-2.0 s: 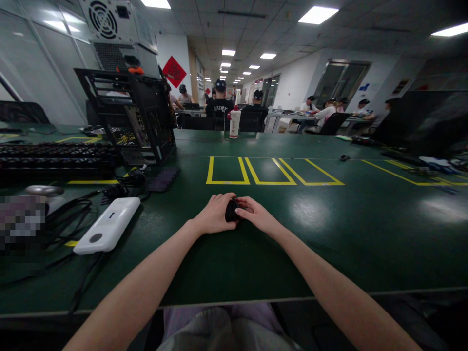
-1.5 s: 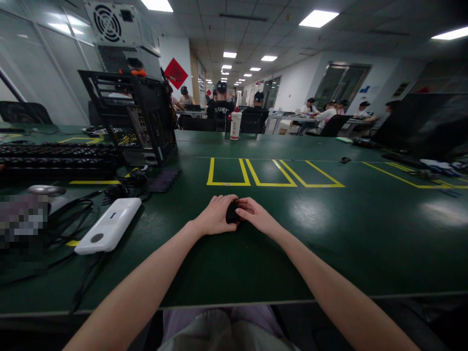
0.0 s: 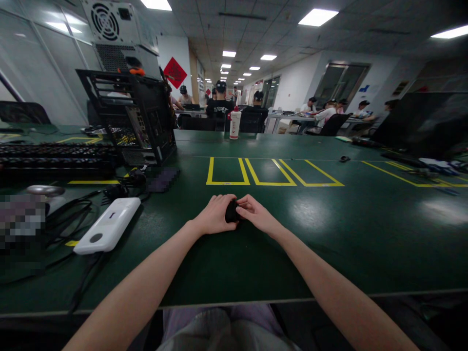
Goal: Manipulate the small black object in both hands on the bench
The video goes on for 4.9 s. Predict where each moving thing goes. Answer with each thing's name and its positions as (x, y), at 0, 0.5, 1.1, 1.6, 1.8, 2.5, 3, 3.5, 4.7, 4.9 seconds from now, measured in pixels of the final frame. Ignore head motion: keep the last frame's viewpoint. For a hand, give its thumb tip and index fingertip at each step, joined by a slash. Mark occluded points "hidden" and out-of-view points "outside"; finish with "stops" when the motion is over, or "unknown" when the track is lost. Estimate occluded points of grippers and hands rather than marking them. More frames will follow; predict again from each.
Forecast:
left hand: (237, 224)/(239, 200) (237, 224)/(239, 201) (237, 223)/(238, 200) (237, 225)/(239, 198) (238, 223)/(237, 194) (246, 227)/(237, 187) (244, 218)/(231, 193) (246, 224)/(237, 202) (243, 224)/(235, 200) (243, 227)/(236, 200)
right hand: (238, 209)/(237, 206) (238, 214)/(237, 206) (242, 218)/(241, 203) (235, 213)/(232, 205) (233, 212)/(232, 206) (237, 209)/(236, 205) (239, 204)/(239, 208) (240, 214)/(240, 207) (240, 215)/(237, 205) (240, 210)/(238, 207)

